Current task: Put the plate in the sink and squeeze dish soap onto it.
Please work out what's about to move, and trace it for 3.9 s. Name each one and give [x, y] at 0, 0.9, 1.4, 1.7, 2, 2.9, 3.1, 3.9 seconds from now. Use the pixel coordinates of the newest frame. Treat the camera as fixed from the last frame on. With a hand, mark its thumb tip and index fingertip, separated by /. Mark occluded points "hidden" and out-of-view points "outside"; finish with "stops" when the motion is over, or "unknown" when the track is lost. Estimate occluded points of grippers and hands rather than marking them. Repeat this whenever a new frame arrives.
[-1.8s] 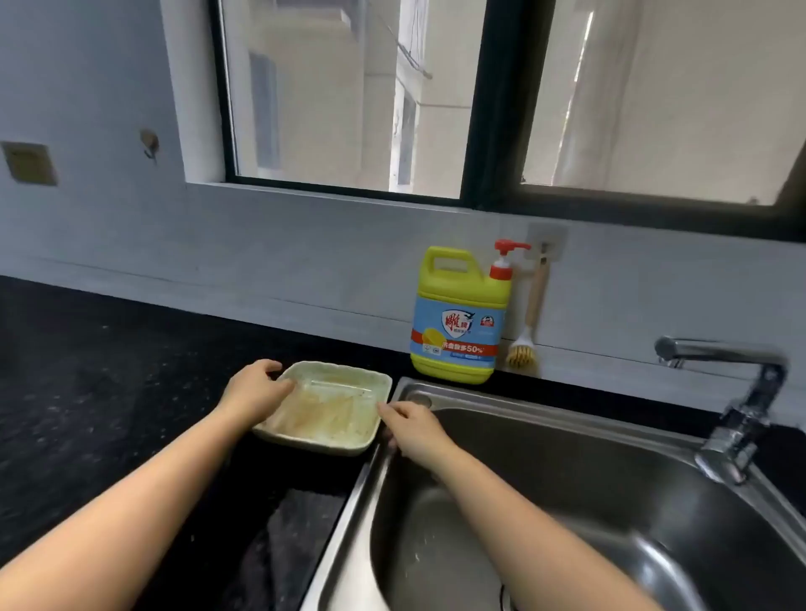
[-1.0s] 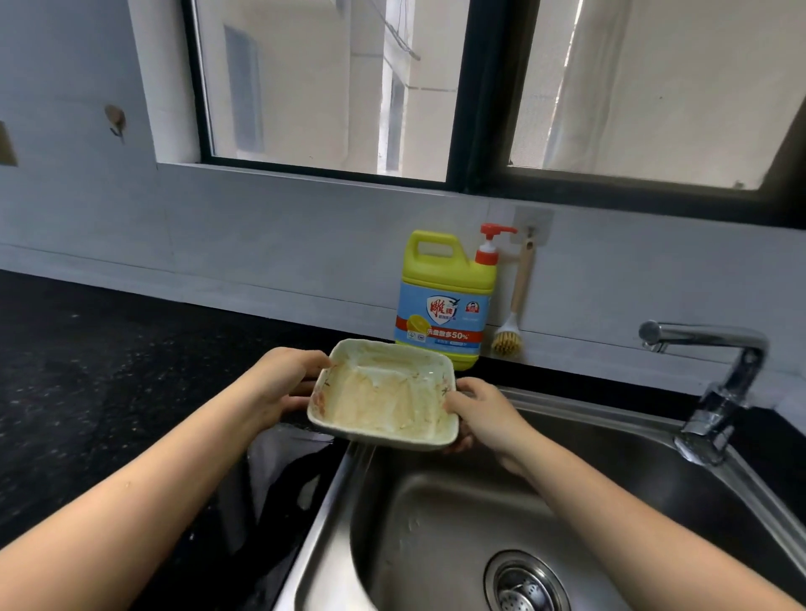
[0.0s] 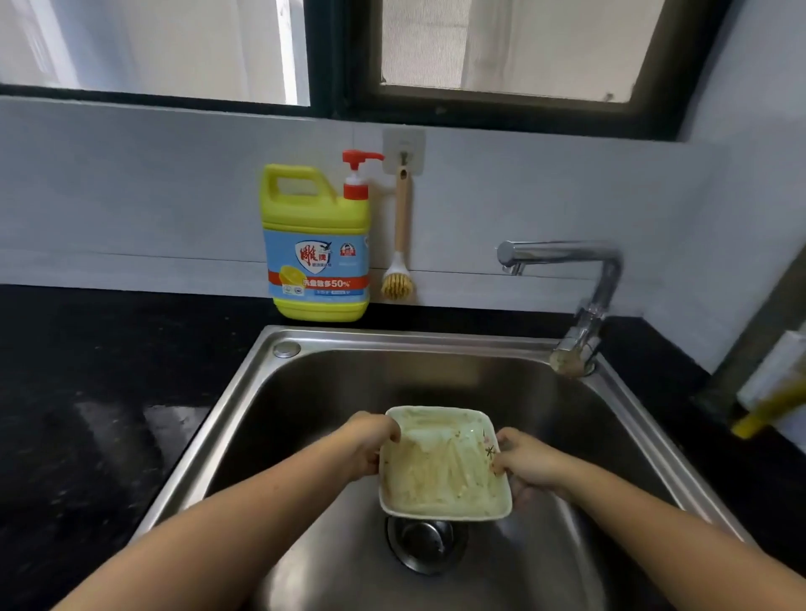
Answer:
pale green square plate: [443, 462] [466, 483] stops
yellow dish soap pump bottle: [317, 247] [317, 247] [317, 247] [318, 243] [314, 246] [351, 427] [338, 454] [336, 513]
left hand: [396, 439]/[394, 431] [414, 452]/[407, 445] [371, 235]/[379, 234] [306, 190]/[295, 152] [303, 181]/[289, 157] [361, 354]/[353, 324] [371, 378]/[375, 348] [400, 409]/[395, 408]
right hand: [498, 467]/[489, 453] [493, 457]/[497, 443] [436, 361]/[432, 366] [431, 357]/[427, 372] [434, 356]/[429, 374] [435, 343]/[430, 337] [442, 354]/[420, 331] [468, 411]/[435, 408]

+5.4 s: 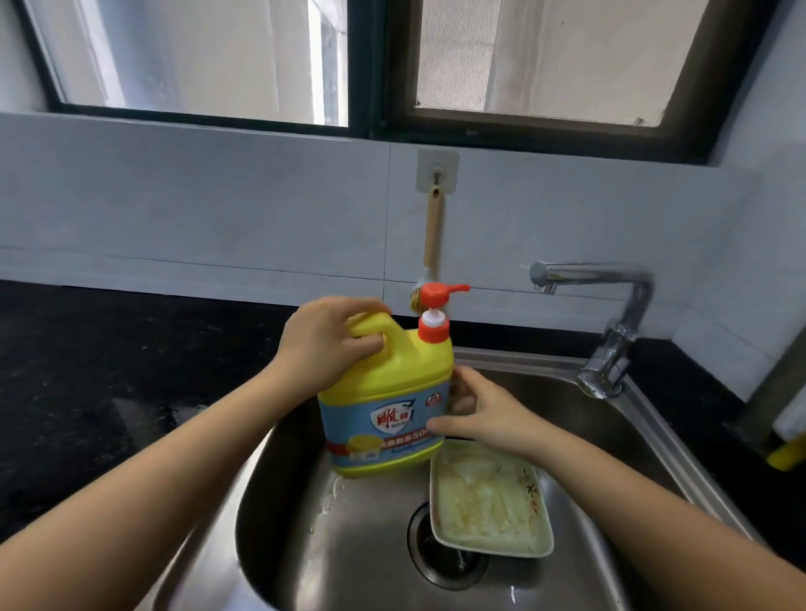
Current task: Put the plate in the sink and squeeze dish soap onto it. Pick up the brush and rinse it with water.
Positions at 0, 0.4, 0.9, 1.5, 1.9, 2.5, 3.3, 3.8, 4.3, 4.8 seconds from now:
yellow dish soap pump bottle: [387, 394] [379, 329] [357, 258] [348, 258] stops
dish brush with wooden handle: [431, 251] [431, 251] [431, 251] [431, 251] [428, 249] [428, 238] [438, 428] [485, 406] [500, 384] [501, 379]
left hand: [383, 335]/[390, 309] [374, 260]/[382, 240] [346, 189]/[345, 173] [345, 203]/[344, 172] [367, 250]/[372, 228] [405, 302]/[416, 321] [443, 370]/[415, 346] [521, 351]/[512, 339] [537, 331]/[532, 329] [538, 324]/[533, 320]
right hand: [426, 424]/[430, 370] [400, 348]/[418, 307] [371, 275]/[394, 248] [387, 275]/[403, 248] [420, 253]/[433, 248] [424, 237]/[434, 236] [504, 405]/[482, 387] [589, 317]/[593, 308] [619, 313]/[620, 330] [622, 320]/[613, 334]

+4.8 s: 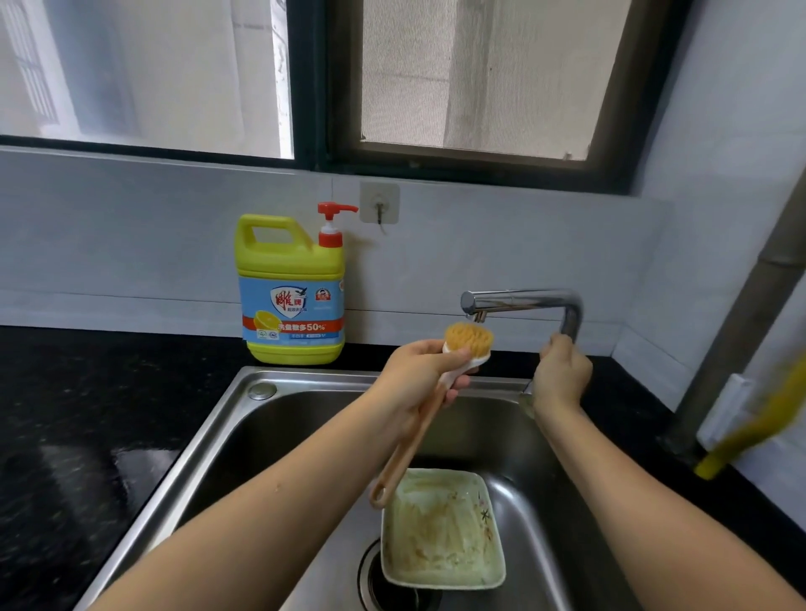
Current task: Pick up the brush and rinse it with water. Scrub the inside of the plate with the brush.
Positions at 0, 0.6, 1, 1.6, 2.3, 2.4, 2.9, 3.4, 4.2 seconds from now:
pale green square plate: [442, 529] [442, 529] [442, 529] [442, 529] [439, 529] [439, 529] [427, 496] [404, 455] [416, 461]
dish brush with wooden handle: [432, 408] [423, 423] [420, 457] [466, 490] [488, 479] [489, 481] [503, 455] [496, 430] [450, 428]
left hand: [470, 351]/[468, 347] [462, 368]/[461, 363] [453, 400]/[453, 398] [450, 447]/[462, 451] [393, 539]/[405, 543] [392, 535]/[407, 542] [368, 516]/[385, 497] [347, 462]/[355, 466] [337, 443]/[365, 461]
right hand: [556, 342]/[546, 356] [562, 335]/[545, 348] [524, 337]/[529, 355] [453, 474]/[448, 468] [485, 481]/[476, 482] [486, 482]/[476, 482] [496, 456]/[482, 453] [491, 427]/[445, 405] [425, 424]/[396, 412]

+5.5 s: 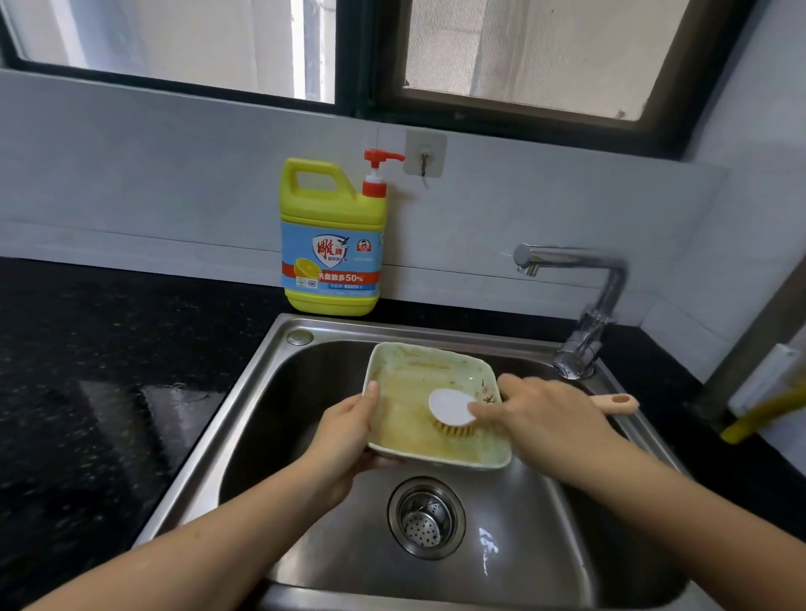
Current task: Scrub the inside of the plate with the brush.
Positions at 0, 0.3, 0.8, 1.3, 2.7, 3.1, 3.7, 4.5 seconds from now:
pale green square plate: [436, 406] [440, 407] [440, 398] [440, 404] [430, 387] [437, 393] stops
dish brush with wooden handle: [524, 407] [473, 395] [536, 353] [491, 371] [507, 382] [511, 363] [500, 379] [461, 363]
right hand: [490, 408]/[456, 389] [475, 435]/[444, 416] [519, 364]/[502, 356] [494, 404]/[469, 382] [472, 390]/[440, 388] [468, 359]/[449, 354] [457, 381]/[426, 375] [449, 385]/[432, 376]

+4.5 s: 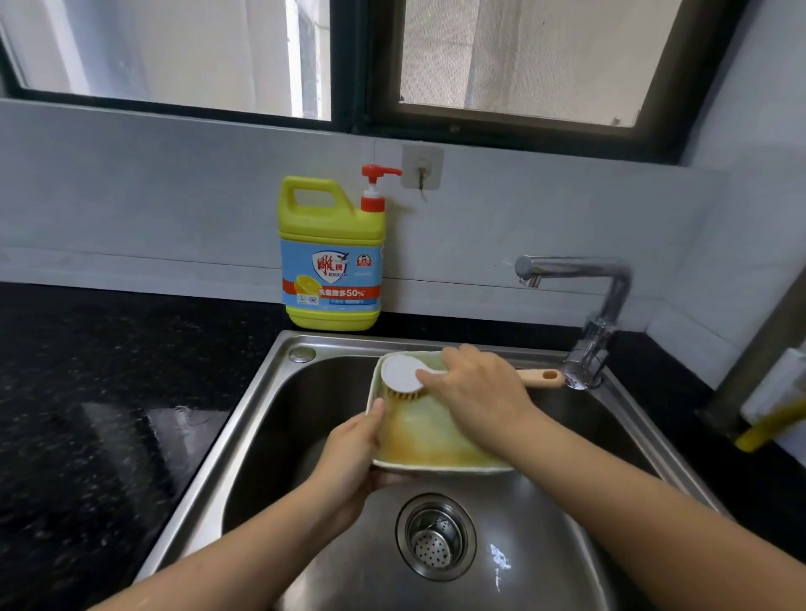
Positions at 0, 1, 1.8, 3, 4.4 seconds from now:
pale green square plate: [442, 413] [441, 421] [430, 419] [434, 431] [447, 420]
dish brush with wooden handle: [466, 377] [506, 374] [522, 381] [519, 401] [534, 369]
right hand: [454, 399]/[437, 391] [503, 384]/[486, 381] [521, 407]/[501, 395] [489, 422]/[489, 411] [508, 373]/[507, 376]

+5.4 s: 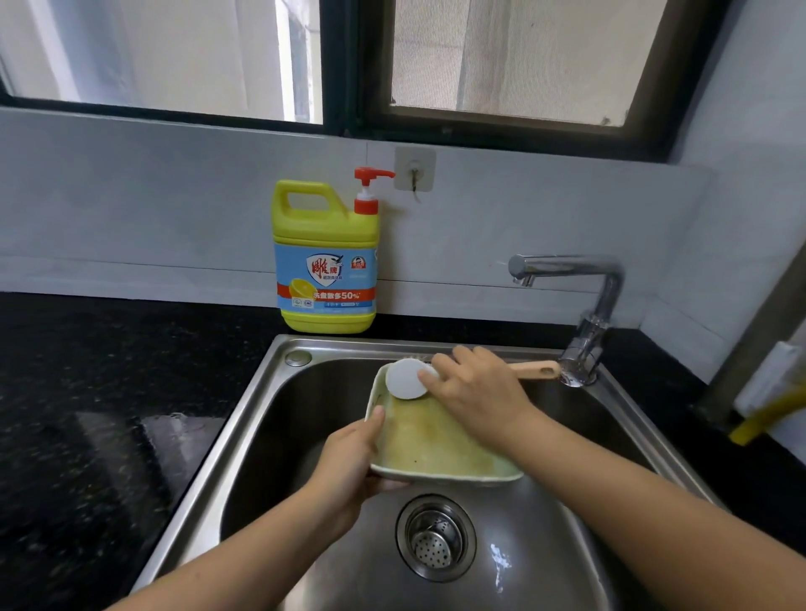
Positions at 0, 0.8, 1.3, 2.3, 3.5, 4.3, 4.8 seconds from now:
pale green square plate: [442, 423] [439, 418] [438, 421] [434, 417] [458, 464] [448, 427] [440, 435]
dish brush with wooden handle: [466, 374] [482, 366] [458, 371] [537, 431] [523, 402] [487, 399] [446, 365]
left hand: [384, 407]/[404, 423] [382, 405]/[400, 421] [382, 407]/[401, 421] [380, 401]/[399, 401] [387, 411]/[408, 433] [387, 444]/[405, 423] [382, 447]/[405, 427]
right hand: [453, 378]/[446, 382] [469, 369]/[464, 375] [443, 375]/[443, 385] [510, 445]/[487, 444] [503, 429]/[503, 428] [453, 424]/[433, 377] [422, 369]/[417, 369]

